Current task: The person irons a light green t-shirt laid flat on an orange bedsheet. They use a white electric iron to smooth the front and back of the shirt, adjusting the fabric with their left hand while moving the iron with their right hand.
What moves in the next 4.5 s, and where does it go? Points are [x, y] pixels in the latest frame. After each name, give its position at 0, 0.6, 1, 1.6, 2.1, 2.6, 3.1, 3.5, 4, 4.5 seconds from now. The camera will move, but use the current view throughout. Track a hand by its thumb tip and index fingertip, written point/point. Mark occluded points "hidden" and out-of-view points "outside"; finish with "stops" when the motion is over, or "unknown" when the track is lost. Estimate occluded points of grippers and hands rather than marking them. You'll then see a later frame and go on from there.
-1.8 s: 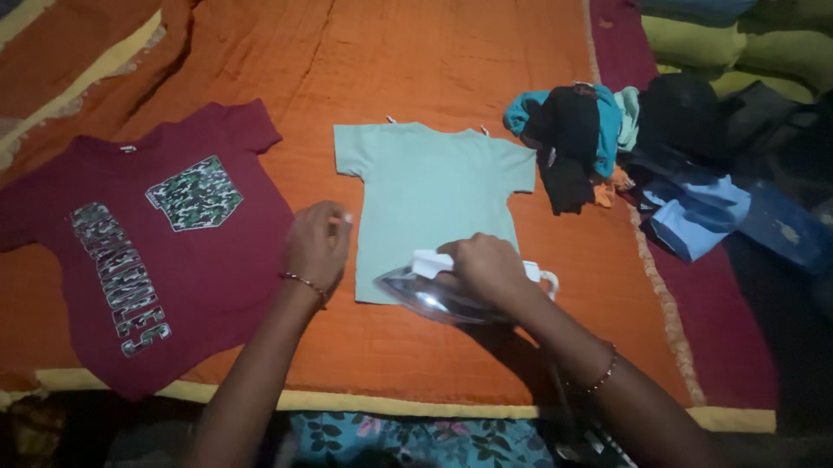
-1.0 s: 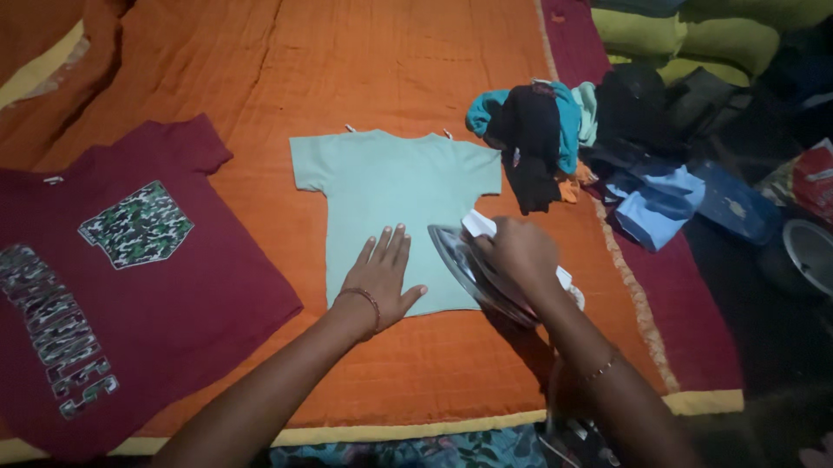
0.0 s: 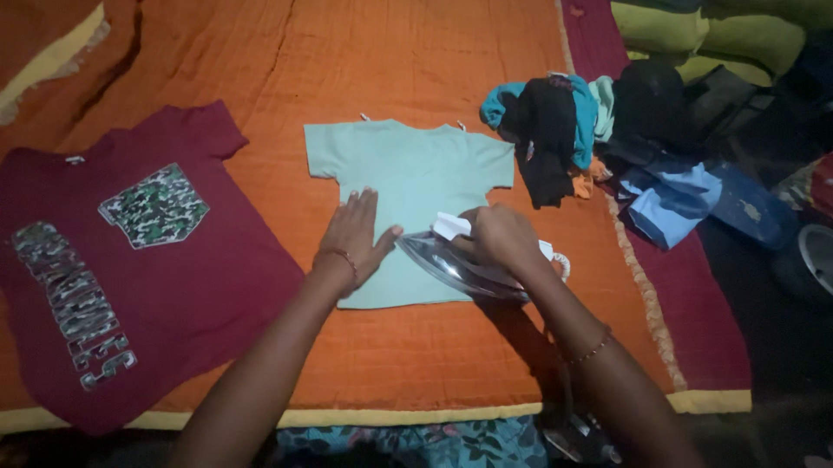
white and silver electric iron: [471, 264] [415, 298] [420, 299] [493, 286] [414, 261] [486, 258] [413, 245] [458, 222] [438, 222] [404, 200]
left hand: [399, 230]/[371, 191] [359, 183]/[370, 195] [360, 188]/[368, 201] [367, 193]/[364, 204] [351, 182]/[343, 171] [336, 179]/[319, 163] [327, 191]/[326, 160] [342, 209]/[332, 175] [322, 172]/[310, 185] [302, 161]/[296, 168]
right hand: [452, 242]/[462, 229] [408, 288]/[402, 263] [413, 290]/[406, 265] [478, 270]/[486, 250] [398, 236]/[410, 226] [465, 225]/[495, 228] [394, 212]/[416, 214] [435, 183]/[466, 188] [410, 197]/[434, 191] [378, 164]/[406, 166]

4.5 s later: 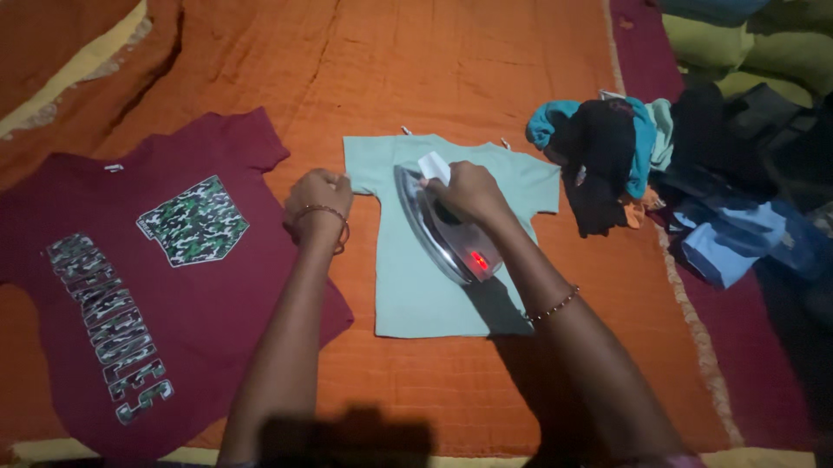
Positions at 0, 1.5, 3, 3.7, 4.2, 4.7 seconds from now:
white and silver electric iron: [446, 222] [393, 193] [445, 203] [501, 229] [501, 219] [514, 216]
left hand: [344, 178]/[336, 184] [338, 185]/[333, 191] [405, 203]/[393, 169] [402, 205]/[393, 167] [458, 242]/[449, 200] [460, 242]/[450, 200]
right hand: [422, 184]/[449, 186] [371, 159]/[391, 155] [432, 161]/[453, 166] [495, 185]/[516, 192] [496, 176]/[514, 183] [513, 175]/[529, 178]

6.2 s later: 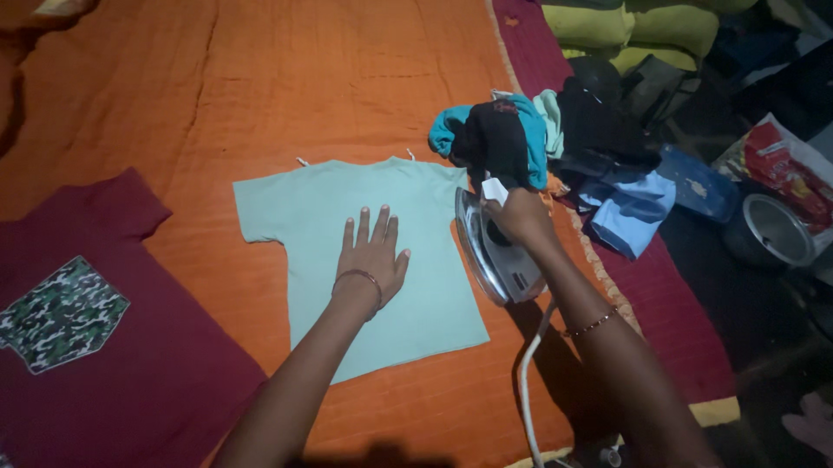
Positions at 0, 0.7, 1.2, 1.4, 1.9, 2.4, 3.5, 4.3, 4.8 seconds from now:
white and silver electric iron: [497, 243] [490, 245] [469, 206] [473, 212] [499, 262] [482, 215] [500, 276] [352, 259] [350, 262]
right hand: [486, 204]/[507, 210] [474, 206]/[494, 212] [456, 165]/[477, 167] [460, 173]/[482, 175] [487, 225]/[507, 232] [470, 175]/[493, 178] [485, 239]/[504, 252] [323, 232]/[339, 218] [323, 235]/[339, 221]

